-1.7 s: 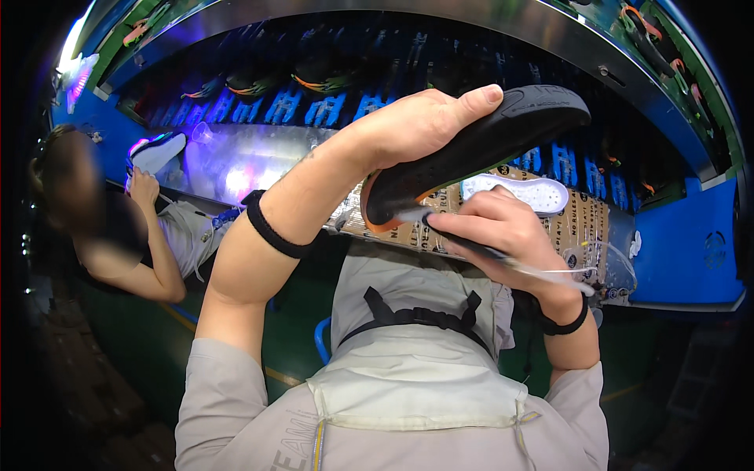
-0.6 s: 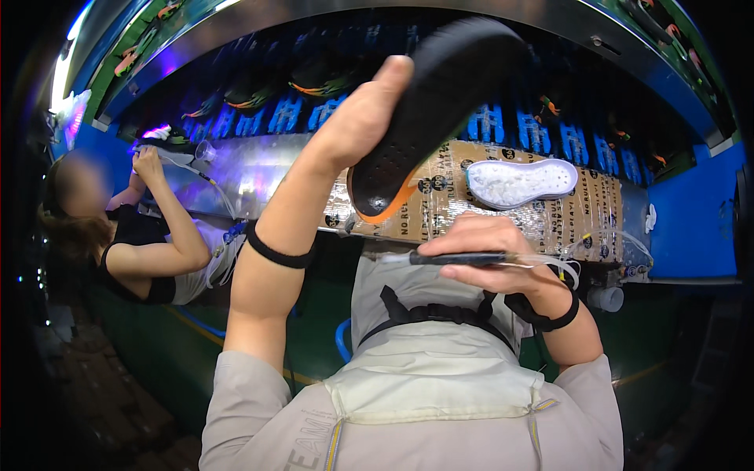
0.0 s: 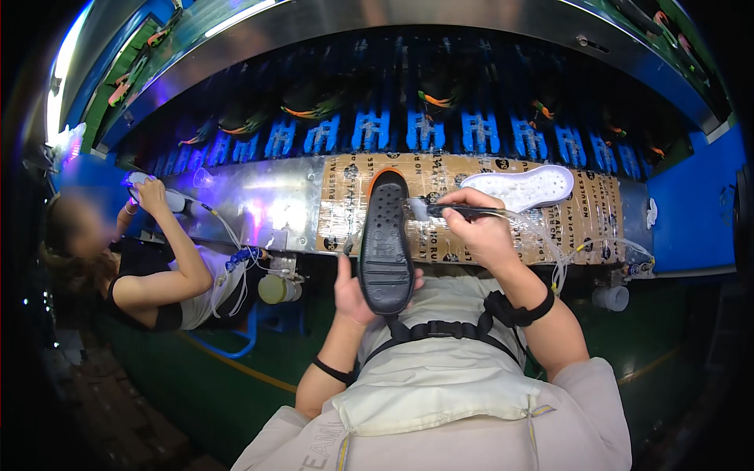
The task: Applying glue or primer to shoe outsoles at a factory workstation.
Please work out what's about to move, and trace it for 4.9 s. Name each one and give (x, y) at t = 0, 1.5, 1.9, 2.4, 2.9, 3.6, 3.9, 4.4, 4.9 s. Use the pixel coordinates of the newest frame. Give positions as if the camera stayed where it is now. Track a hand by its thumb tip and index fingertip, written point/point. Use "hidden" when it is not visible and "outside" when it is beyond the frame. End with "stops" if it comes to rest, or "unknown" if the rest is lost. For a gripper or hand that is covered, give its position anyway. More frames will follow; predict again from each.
black outsole with orange and green trim: (386, 241) (377, 212) (364, 201) (353, 190) (319, 184) (312, 178) (316, 184) (303, 179) (298, 177)
glue brush with feed tube: (450, 210) (400, 183) (381, 241) (383, 241) (390, 257) (358, 249) (345, 270) (368, 270) (402, 302)
left hand: (341, 253)/(398, 247) (347, 240)/(386, 210) (336, 234)/(377, 204) (320, 231)/(367, 198) (292, 223)/(347, 185) (290, 229)/(339, 187) (299, 231)/(345, 196) (290, 231)/(336, 190) (267, 232)/(351, 178)
right hand: (445, 213)/(442, 204) (389, 202)/(390, 175) (381, 239)/(368, 215) (385, 247)/(374, 228) (394, 266)/(377, 245) (357, 258)/(347, 230) (348, 282)/(333, 257) (372, 279)/(359, 260) (407, 317)/(389, 299)

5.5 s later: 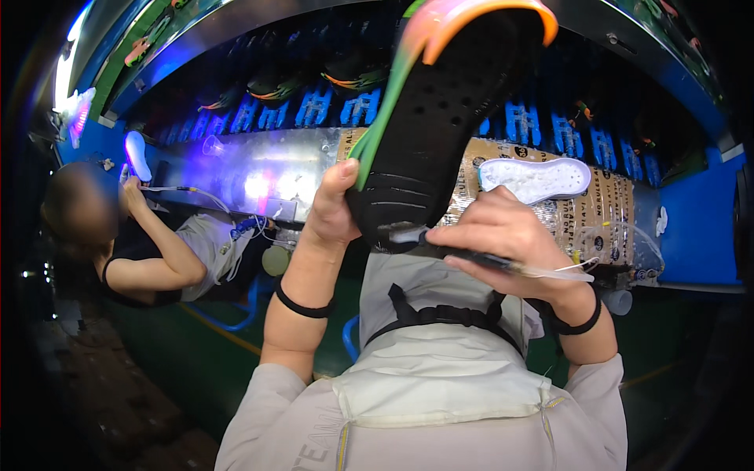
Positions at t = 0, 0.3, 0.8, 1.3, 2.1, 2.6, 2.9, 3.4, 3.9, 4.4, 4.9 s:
black outsole with orange and green trim: (436, 124) (463, 148) (459, 167) (451, 172) (427, 181) (434, 192) (423, 185) (414, 188) (422, 193) (437, 198) (414, 185)
glue brush with feed tube: (454, 247) (452, 250) (478, 238) (497, 201) (463, 225) (473, 202) (483, 213) (502, 199) (507, 199) (491, 195) (502, 207)
left hand: (338, 155)/(408, 135) (398, 148)/(436, 155) (415, 150)/(442, 165) (403, 169)/(444, 165) (374, 189)/(421, 182) (386, 199)/(432, 190) (375, 194)/(430, 188) (367, 201)/(425, 192) (370, 202)/(433, 198) (386, 208)/(444, 203) (372, 197)/(428, 187)
right hand: (454, 263)/(437, 239) (456, 271)/(442, 253) (480, 252)/(467, 231) (491, 213)/(492, 189) (455, 239)/(445, 217) (466, 214)/(467, 188) (493, 218)/(474, 208) (511, 202)/(497, 189) (511, 201)/(499, 187) (482, 203)/(482, 177) (501, 220)/(496, 196)

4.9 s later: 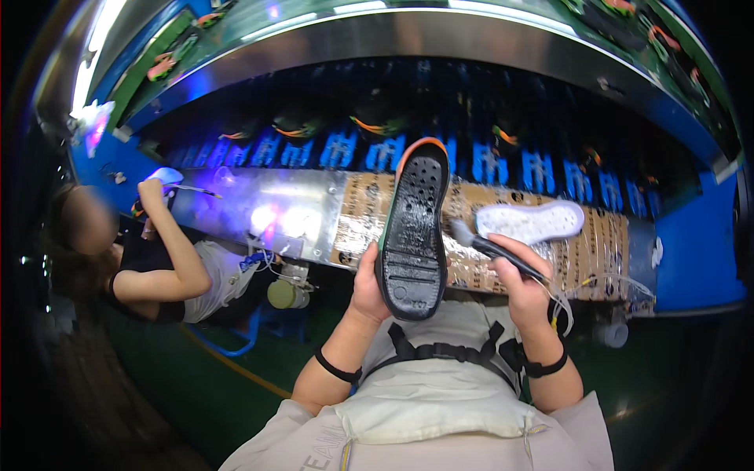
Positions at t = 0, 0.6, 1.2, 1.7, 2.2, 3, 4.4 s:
black outsole with orange and green trim: (413, 230) (348, 220) (328, 213) (325, 205) (350, 208) (364, 223) (283, 7)
glue brush with feed tube: (495, 251) (478, 250) (466, 251) (468, 251) (469, 255) (465, 256) (475, 265)
left hand: (374, 239)/(427, 232) (313, 247)/(366, 227) (302, 247)/(340, 226) (301, 235)/(335, 211) (302, 232)/(358, 199) (319, 246)/(358, 219) (206, 54)/(189, 55)
right hand: (494, 262)/(490, 240) (480, 261)/(481, 241) (470, 262)/(468, 248) (470, 262)/(468, 249) (469, 264)/(468, 249) (468, 264)/(467, 249) (474, 274)/(474, 261)

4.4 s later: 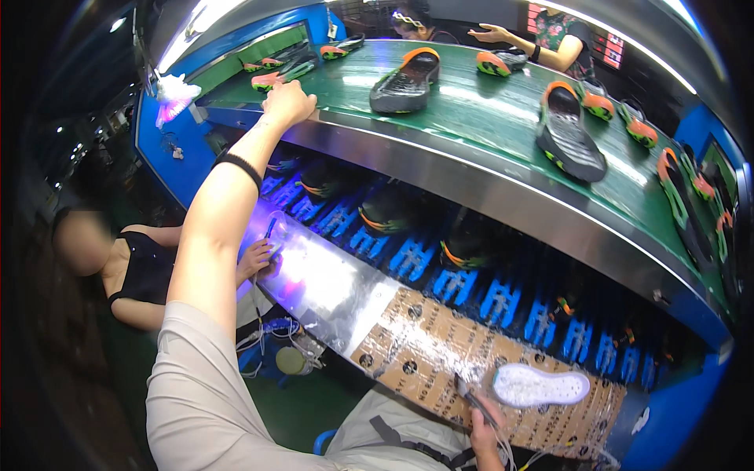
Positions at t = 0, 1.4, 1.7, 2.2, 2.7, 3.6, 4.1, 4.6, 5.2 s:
black outsole with orange and green trim: (286, 73) (276, 122) (373, 318) (432, 385) (433, 389) (415, 370) (423, 394) (412, 384) (389, 351)
glue brush with feed tube: (477, 404) (488, 396) (502, 395) (480, 391) (468, 382) (452, 445) (441, 406) (447, 405) (419, 434)
left hand: (311, 96)/(293, 85) (285, 126)/(285, 125) (378, 321)/(398, 308) (393, 356)/(447, 362) (398, 359)/(450, 368) (378, 342)/(436, 348) (387, 366)/(438, 365) (375, 354)/(430, 354) (352, 334)/(429, 346)
right hand: (474, 412)/(477, 400) (485, 400)/(490, 389) (503, 397)/(502, 388) (480, 393)/(479, 381) (463, 383)/(463, 371) (446, 452)/(446, 437) (437, 408)/(443, 389) (437, 417)/(442, 399) (415, 440)/(415, 427)

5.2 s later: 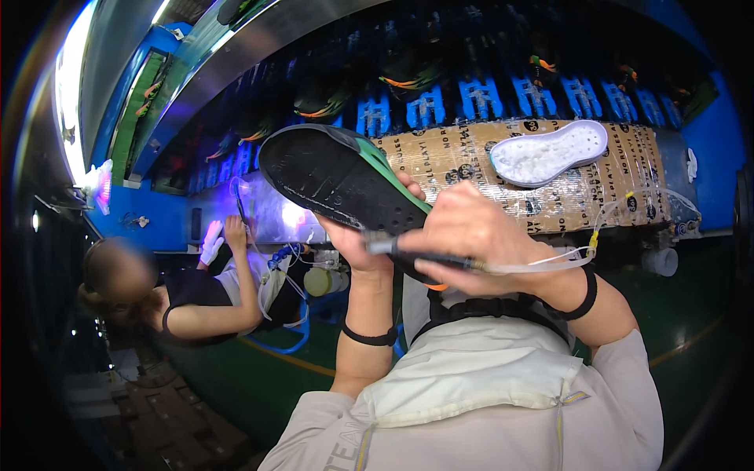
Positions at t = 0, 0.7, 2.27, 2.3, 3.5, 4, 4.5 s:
black outsole with orange and green trim: (353, 194) (293, 172) (434, 97) (428, 106) (380, 114) (409, 222) (419, 199)
glue brush with feed tube: (424, 253) (434, 236) (444, 243) (445, 254) (496, 197) (483, 181) (448, 165)
left hand: (307, 201)/(376, 160) (242, 199)/(301, 127) (366, 55)/(433, 54) (345, 58)/(425, 45) (318, 110)/(377, 95) (373, 242)/(423, 228) (391, 221)/(432, 197)
right hand: (427, 263)/(410, 246) (437, 251)/(421, 231) (447, 248)/(432, 228) (448, 253)/(431, 235) (499, 209)/(489, 186) (479, 183)/(475, 178) (430, 173)/(432, 163)

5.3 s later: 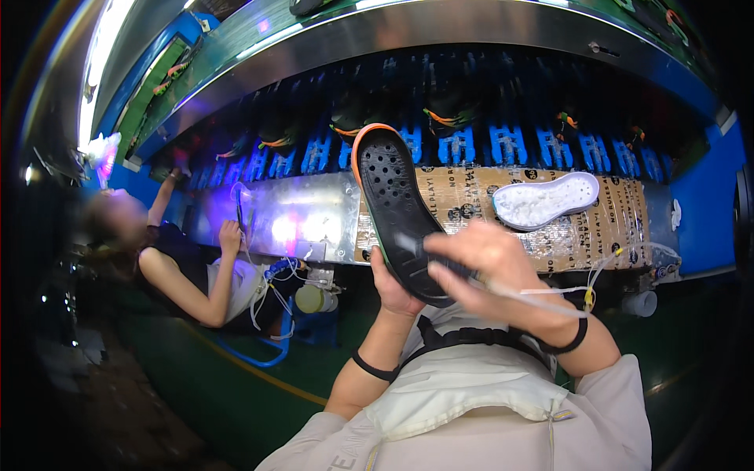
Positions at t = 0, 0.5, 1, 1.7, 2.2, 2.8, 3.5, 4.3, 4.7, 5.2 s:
black outsole with orange and green trim: (401, 214) (392, 221) (396, 217) (373, 204) (348, 195) (338, 187) (360, 164) (463, 179) (463, 189) (451, 199)
glue brush with feed tube: (445, 260) (419, 220) (406, 229) (418, 259) (409, 266) (420, 288) (464, 307) (476, 274) (487, 291) (493, 233)
left hand: (370, 246)/(411, 221) (367, 252)/(406, 219) (359, 249)/(403, 215) (350, 259)/(403, 222) (330, 250)/(383, 208) (312, 242)/(387, 193) (297, 224)/(404, 178) (420, 171)/(453, 183) (418, 178)/(447, 184) (402, 206)/(450, 199)
right hand: (439, 271)/(437, 250) (413, 235)/(406, 209) (407, 240)/(396, 220) (423, 271)/(410, 254) (415, 277)/(402, 251) (432, 303)/(416, 280) (463, 318)/(444, 299) (485, 292)/(467, 280) (495, 291)/(477, 281) (490, 246)/(486, 225)

